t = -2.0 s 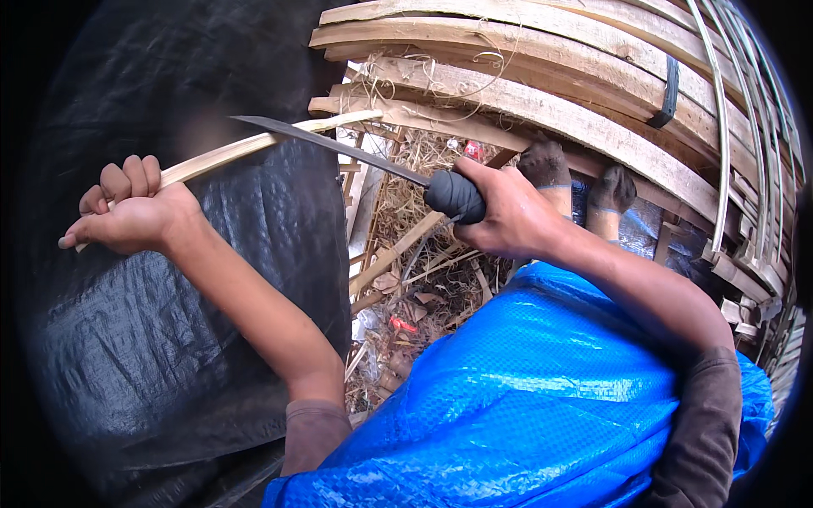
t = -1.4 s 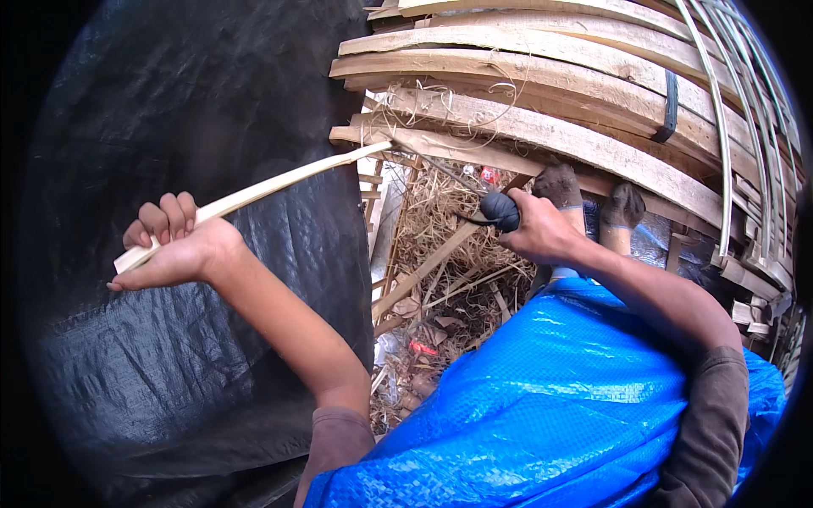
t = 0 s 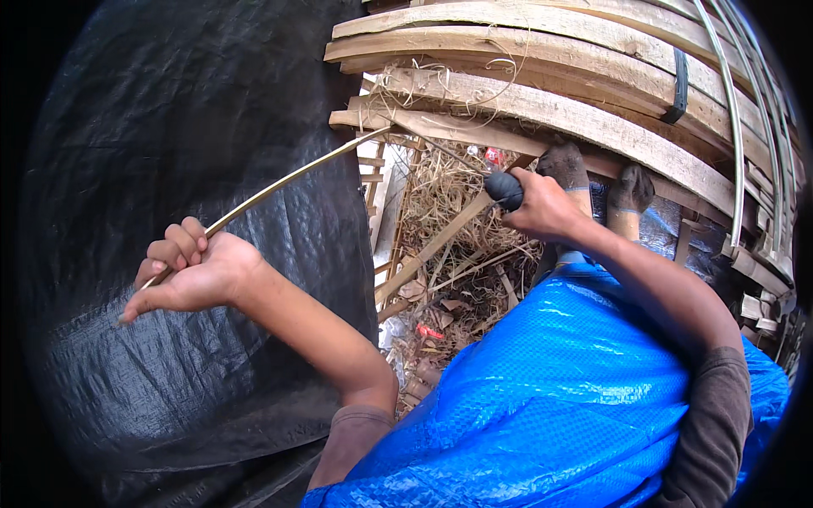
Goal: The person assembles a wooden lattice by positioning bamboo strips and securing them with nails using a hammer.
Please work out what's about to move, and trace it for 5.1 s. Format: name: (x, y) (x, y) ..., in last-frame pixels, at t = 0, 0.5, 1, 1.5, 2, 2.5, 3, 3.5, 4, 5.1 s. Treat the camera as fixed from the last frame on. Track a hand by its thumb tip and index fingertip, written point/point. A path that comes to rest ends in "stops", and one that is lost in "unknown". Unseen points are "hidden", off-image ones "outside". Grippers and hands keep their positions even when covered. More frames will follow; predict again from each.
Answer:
machete with black wrapped handle: (460, 160) (350, 210) (378, 208) (404, 200) (416, 189) (451, 173) (449, 177) (459, 173) (712, 83) hidden
loose bamboo strip: (260, 196) (252, 191) (259, 198) (263, 200) (259, 207) (259, 216) (258, 219) (273, 212) (271, 178) (599, 116)
left hand: (123, 326)/(165, 266) (119, 294)/(149, 261) (132, 304)/(164, 269) (135, 312)/(170, 275) (146, 303)/(170, 270) (152, 317)/(181, 284) (146, 323)/(187, 288) (148, 316)/(198, 291) (136, 204)/(190, 217) (637, 203)/(643, 195)
right hand: (508, 215)/(508, 188) (448, 265)/(445, 224) (464, 255)/(460, 219) (468, 250)/(467, 221) (479, 252)/(476, 227) (501, 228)/(500, 203) (500, 235)/(498, 207) (496, 222)/(499, 195) unknown

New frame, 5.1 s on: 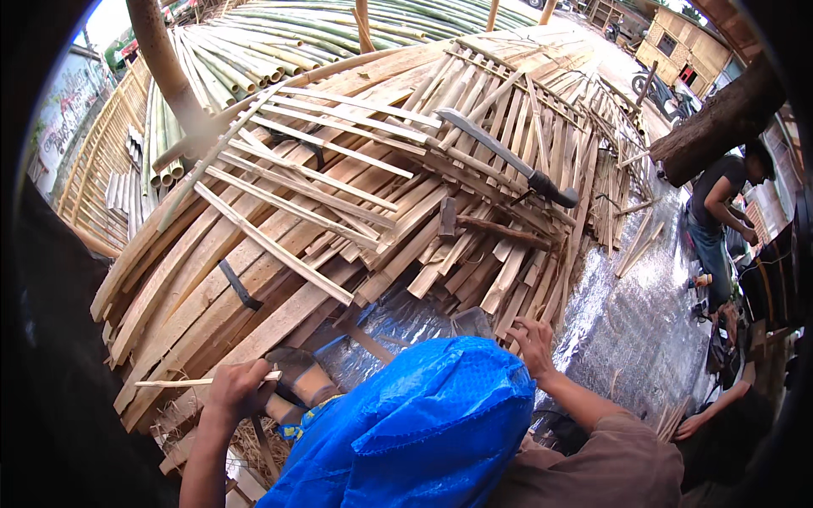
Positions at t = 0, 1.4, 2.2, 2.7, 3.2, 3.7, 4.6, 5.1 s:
loose bamboo strip: (203, 381) (237, 339) (111, 438) (157, 178) (225, 152) (220, 160) (217, 170) (241, 226)
left hand: (269, 382)/(261, 378) (341, 308)/(332, 277) unknown
right hand: (509, 349)/(512, 327) (541, 377)/(555, 367) (346, 268)/(318, 192) (159, 189)/(181, 186) (231, 152)/(244, 148) (228, 162)/(241, 158) (222, 172)/(234, 167) (183, 190)/(194, 202)

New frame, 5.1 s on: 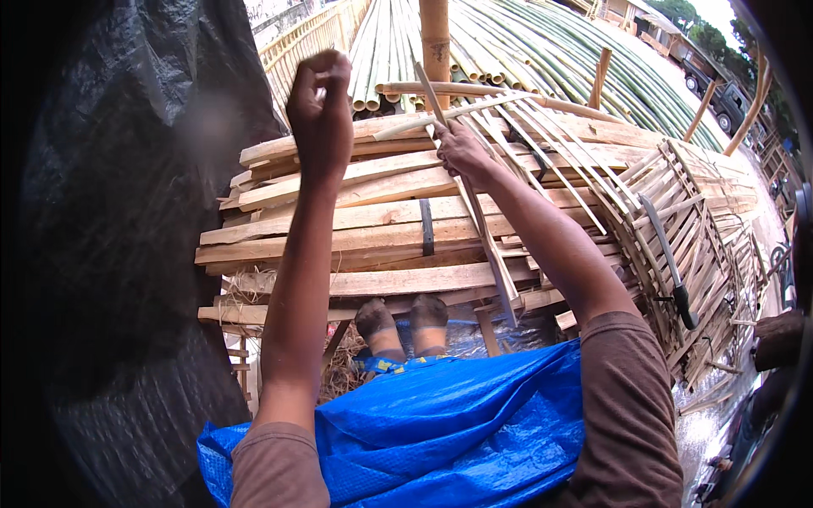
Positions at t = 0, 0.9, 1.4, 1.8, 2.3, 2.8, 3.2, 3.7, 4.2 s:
loose bamboo strip: (465, 184) (428, 250) stops
left hand: (341, 60)/(346, 60) (421, 222)/(429, 230) (413, 224)/(421, 230) (413, 226)/(423, 233) stops
right hand: (434, 123)/(434, 139) (465, 208)/(473, 192) (462, 211)/(465, 199) (459, 212)/(459, 204) (452, 215)/(454, 202) stops

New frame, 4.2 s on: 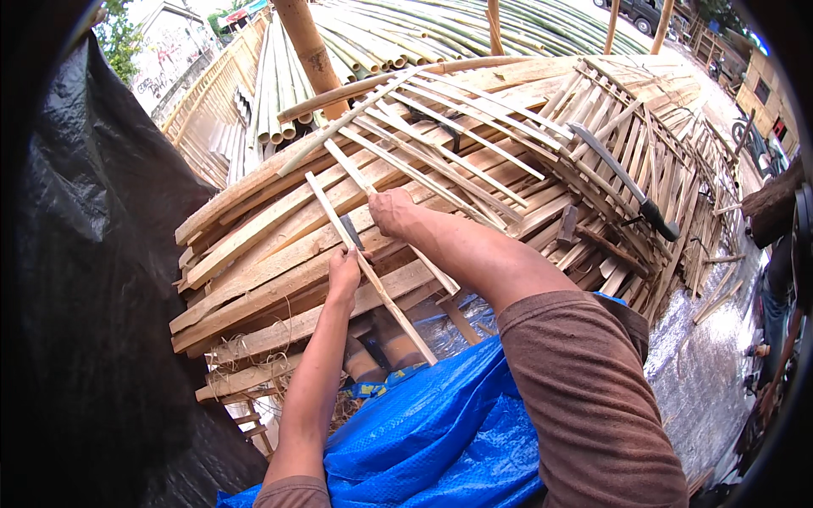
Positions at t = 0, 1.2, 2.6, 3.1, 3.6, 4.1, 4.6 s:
right hand: (380, 215)/(380, 206) (379, 220)/(378, 207) (376, 227)/(378, 204) (402, 193)/(403, 178) (401, 195)/(399, 178) (396, 201)/(393, 187) (321, 289)/(327, 284)

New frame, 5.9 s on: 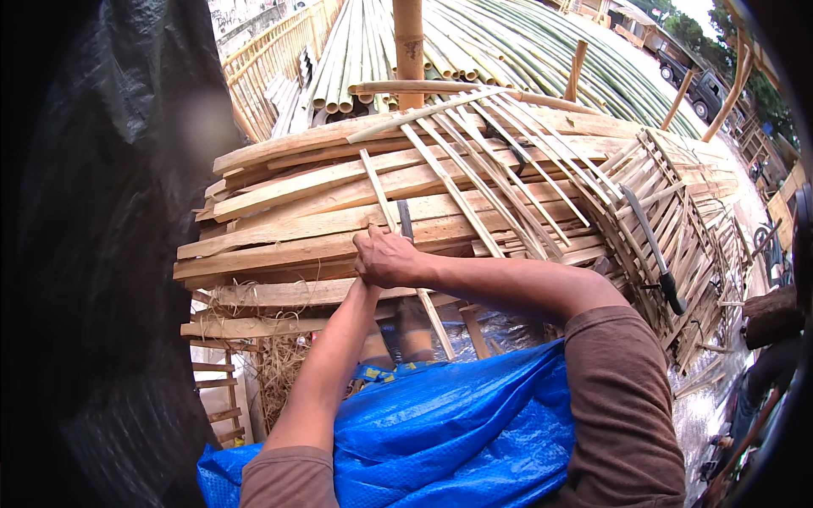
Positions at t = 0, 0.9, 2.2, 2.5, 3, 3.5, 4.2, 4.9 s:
loose bamboo strip: hidden hidden (422, 242) (425, 209) (475, 252) (424, 261) (420, 249) (424, 258)
partly built bamboo lattice: (498, 168) (498, 168) (498, 168) (498, 168) (502, 173) (479, 197) (474, 204) (475, 208)
right hand: (360, 264)/(364, 248) (361, 261)/(366, 248) (425, 260)/(426, 229) (478, 304)/(482, 269) (525, 331)/(524, 311) (487, 334)/(483, 310) (490, 302)/(484, 281) (495, 310)/(487, 290)

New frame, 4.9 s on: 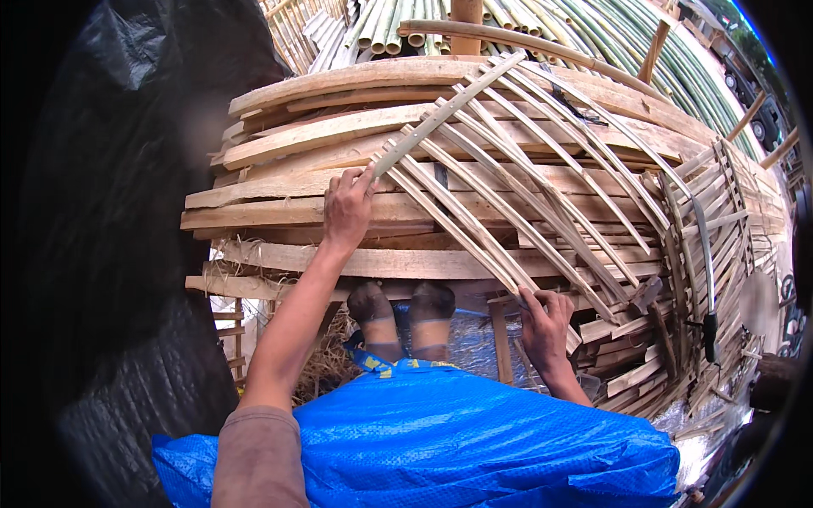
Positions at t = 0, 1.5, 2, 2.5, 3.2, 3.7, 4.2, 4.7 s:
loose bamboo strip: (457, 235) (439, 266) (447, 265) (493, 204) (568, 215) (610, 195) (509, 173) (493, 170)
partly built bamboo lattice: (527, 184) outside (499, 110) (497, 105) (490, 104) (496, 97) stops
left hand: (375, 184)/(370, 165) outside (387, 152)/(391, 162) (382, 169)/(390, 178) (395, 144)/(402, 145) (403, 144)/(405, 145) (399, 162)/(396, 150) (404, 169)/(392, 150)
right hand: (527, 311)/(523, 288) (540, 362)/(544, 348) (541, 354)/(540, 336) (564, 281)/(566, 264) (661, 288)/(654, 268) (693, 257)/(687, 237) (600, 220)/(594, 196) (572, 193)/(563, 177)

